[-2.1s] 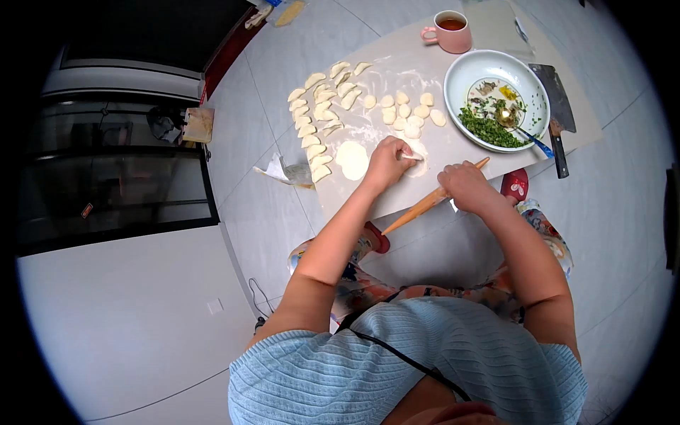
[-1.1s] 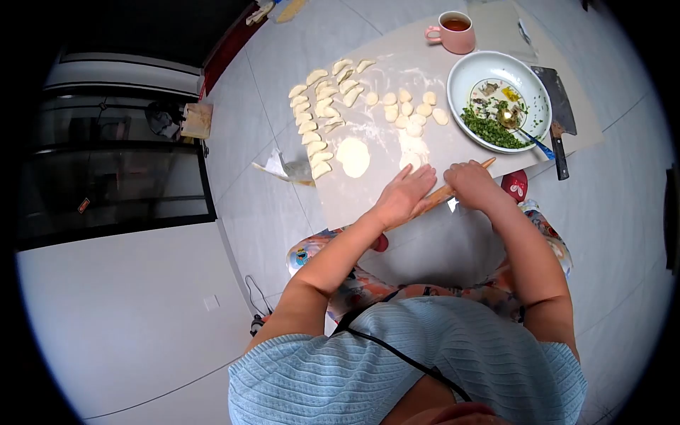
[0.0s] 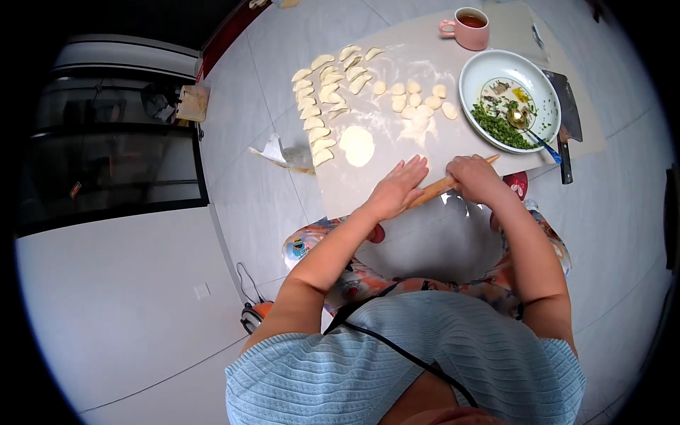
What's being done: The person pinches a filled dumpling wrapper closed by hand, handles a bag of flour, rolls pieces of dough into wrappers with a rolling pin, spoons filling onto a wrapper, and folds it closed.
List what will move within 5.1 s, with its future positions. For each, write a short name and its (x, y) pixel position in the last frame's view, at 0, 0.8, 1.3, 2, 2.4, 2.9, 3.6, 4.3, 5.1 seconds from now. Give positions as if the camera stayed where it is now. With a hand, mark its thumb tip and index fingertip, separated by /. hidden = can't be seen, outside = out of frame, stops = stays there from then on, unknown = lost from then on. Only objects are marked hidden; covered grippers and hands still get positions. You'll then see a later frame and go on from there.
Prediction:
wooden rolling pin: (441, 186) (416, 166) (411, 166) (393, 151) (397, 168) (400, 174) (400, 174) (412, 182) (403, 171)
round piece of dough: (408, 163) (408, 163) (408, 163) (408, 163) (408, 163) (408, 163) (408, 163) (398, 165) (368, 140)
left hand: (421, 190)/(424, 165) (383, 168)/(358, 148) (375, 169)/(347, 152) (357, 138)/(328, 128) (371, 176)/(345, 159) (379, 187)/(359, 166) (394, 177)/(386, 157) (387, 171)/(385, 175) (379, 168)/(362, 149)
right hand: (460, 181)/(455, 177) (427, 160)/(427, 126) (424, 161)/(427, 128) (418, 140)/(425, 107) (418, 155)/(422, 122) (427, 163)/(431, 127) (429, 175)/(429, 139) (445, 171)/(436, 168) (423, 172)/(420, 141)

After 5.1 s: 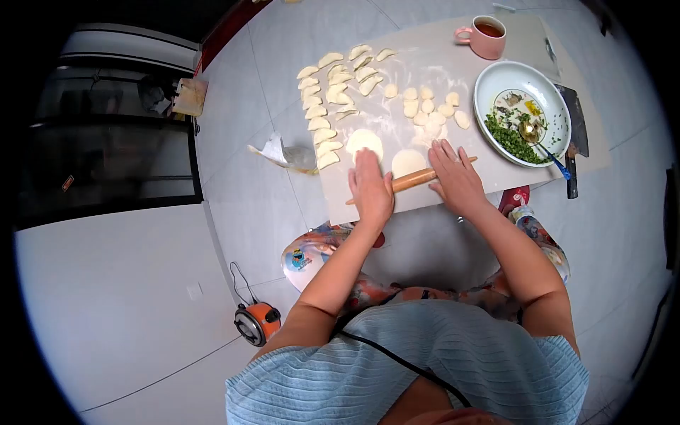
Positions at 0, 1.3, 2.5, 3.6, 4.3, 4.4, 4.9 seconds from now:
wooden rolling pin: (413, 180) (432, 187) (411, 166) (417, 174) (423, 182) (423, 181) (415, 175)
round piece of dough: (432, 127) (434, 130) (416, 167) (416, 167) (421, 168) (420, 169) (410, 173)
left hand: (388, 175)/(372, 154) (429, 136)/(433, 128) (383, 143)/(360, 123) (392, 151)/(364, 133) (418, 166)/(414, 156) (413, 165)/(408, 159) (391, 162)/(369, 141)
right hand: (434, 182)/(433, 150) (457, 180)/(449, 175) (429, 161)/(432, 131) (434, 160)/(441, 129) (439, 182)/(439, 151) (437, 184)/(435, 159) (428, 171)/(432, 139)

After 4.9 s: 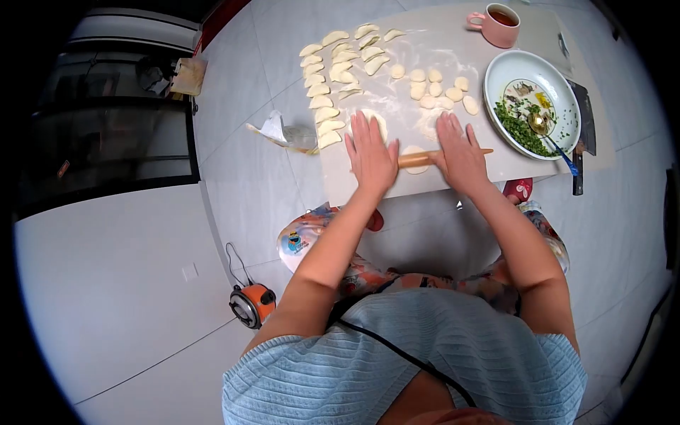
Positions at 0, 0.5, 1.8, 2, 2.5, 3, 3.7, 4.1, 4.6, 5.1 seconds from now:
wooden rolling pin: (421, 158) (423, 159) (431, 158) (434, 166) (439, 176) (424, 152) (428, 162) (431, 174) (447, 163) (479, 110)
round piece of dough: (415, 159) (415, 159) (415, 159) (415, 159) (416, 165) (419, 159) (419, 159) (422, 157) (386, 134) (398, 127)
left hand: (396, 144)/(373, 121) (401, 145)/(379, 118) (404, 160)/(387, 133) (411, 162)/(404, 139) (405, 156)/(400, 153) (392, 136)/(368, 113) unknown
right hand: (434, 155)/(439, 123) (435, 154)/(445, 119) (439, 161)/(446, 127) (458, 165)/(452, 150) (463, 172)/(455, 166) (433, 141)/(439, 111) (443, 166)/(448, 131) (454, 172)/(452, 164) (480, 181)/(477, 168) (485, 148)/(489, 127)

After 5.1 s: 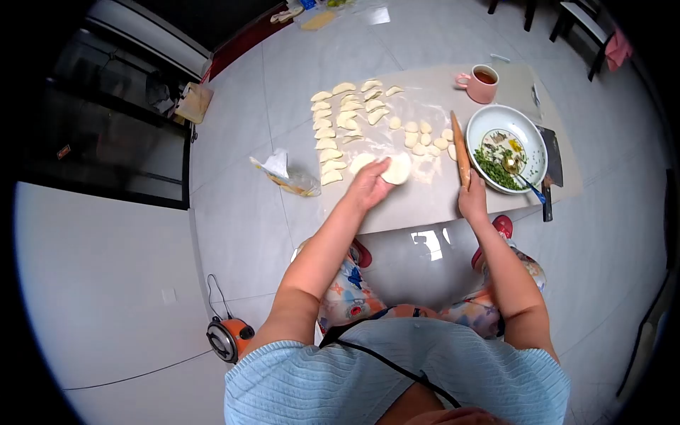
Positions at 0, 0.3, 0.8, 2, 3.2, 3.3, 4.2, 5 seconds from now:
wooden rolling pin: (461, 156) (459, 145) (476, 172) stops
round piece of dough: (395, 168) (426, 173) (435, 186) (438, 194) (463, 183) (464, 180) (496, 155) (487, 151)
metal spoon with blue handle: (525, 181) (525, 181) (520, 178) (509, 156) (501, 174) (503, 171) (519, 160) (537, 164)
left hand: (385, 157)/(394, 153) (417, 162)/(426, 161) (430, 173)/(438, 170) (434, 181)/(441, 180) (460, 177)/(465, 172) (461, 174)/(466, 168) (486, 130)/(504, 142) (478, 132)/(496, 139)
right hand: (466, 187)/(469, 170) (464, 189)/(468, 167) (529, 175)/(531, 175) (517, 165)/(513, 161) (511, 175)/(504, 171) (510, 172)/(504, 170) (530, 170)/(524, 162) (545, 169)/(542, 164)

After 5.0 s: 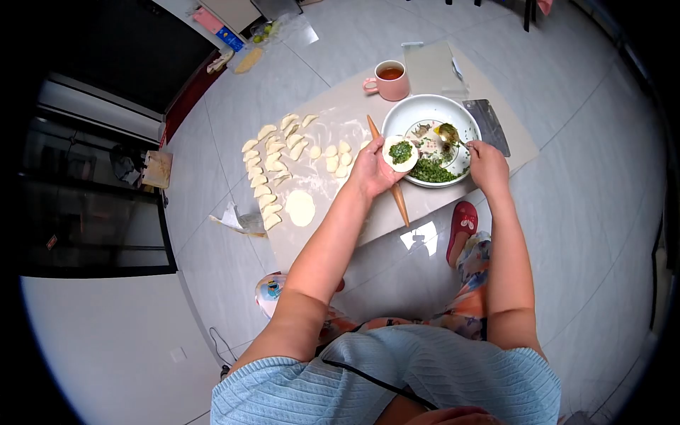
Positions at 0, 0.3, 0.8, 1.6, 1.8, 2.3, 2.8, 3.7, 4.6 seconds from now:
round piece of dough: (401, 153) (394, 161) (390, 169) (396, 175) (401, 170) (407, 156) (405, 160) (403, 142) (402, 141)
metal spoon with blue handle: (465, 146) (470, 148) (468, 158) (447, 163) (451, 153) (437, 152) (434, 161) (435, 143) (433, 146)
left hand: (383, 138)/(407, 137) (376, 144)/(400, 145) (372, 153)/(395, 153) (378, 157)/(400, 158) (383, 154)/(405, 154) (386, 138)/(413, 141) (387, 139)/(413, 142) (384, 130)/(410, 127) (383, 128)/(409, 127)
right hand: (472, 149)/(469, 144) (477, 157)/(475, 156) (478, 163)/(474, 160) (455, 160)/(453, 164) (458, 155)/(454, 156) (452, 161)/(442, 150) (450, 169)/(442, 159) (460, 148)/(453, 144) (457, 154)/(445, 147)

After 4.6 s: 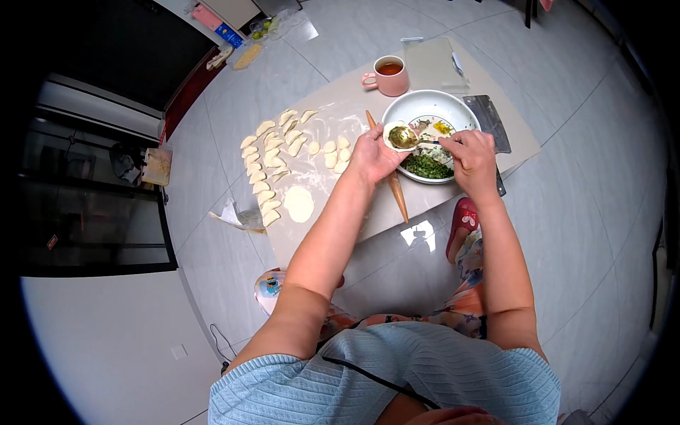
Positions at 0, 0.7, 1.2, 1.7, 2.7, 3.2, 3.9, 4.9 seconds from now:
round piece of dough: (401, 136) (397, 144) (407, 153) (428, 169) (414, 163) (414, 170) (411, 166) (412, 165)
metal spoon with blue handle: (431, 141) (466, 159) (462, 161) (457, 155) stops
left hand: (382, 124)/(408, 122) (375, 127)/(403, 128) (390, 129)/(416, 137) (414, 163)/(412, 151) (403, 158)/(403, 153) (399, 165)/(405, 158) (406, 172)/(407, 163) (396, 166)/(397, 148)
right hand: (456, 149)/(444, 143) (479, 165)/(472, 159) (476, 158)/(475, 155) (453, 140)/(418, 142) (407, 166)/(399, 156) (403, 176)/(395, 161) (402, 181)/(397, 164) (404, 174)/(396, 158)

